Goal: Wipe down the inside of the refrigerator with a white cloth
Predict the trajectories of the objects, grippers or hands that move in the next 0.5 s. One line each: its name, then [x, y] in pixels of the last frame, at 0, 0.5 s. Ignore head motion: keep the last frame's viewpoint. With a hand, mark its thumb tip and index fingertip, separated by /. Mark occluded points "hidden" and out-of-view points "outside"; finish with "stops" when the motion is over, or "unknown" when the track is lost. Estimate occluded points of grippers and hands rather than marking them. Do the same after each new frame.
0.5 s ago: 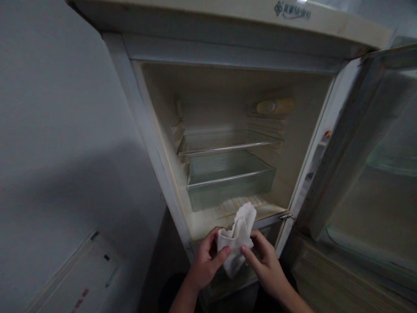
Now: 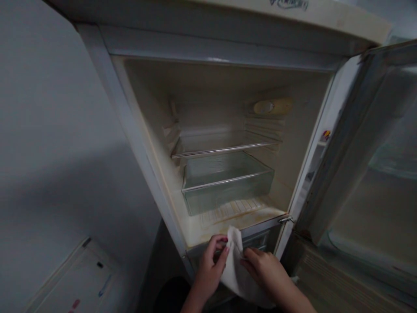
white cloth: [237, 266] [238, 293]
left hand: [228, 246]/[229, 240] outside/[251, 274]
right hand: [244, 262]/[243, 263] [255, 291]/[244, 282]

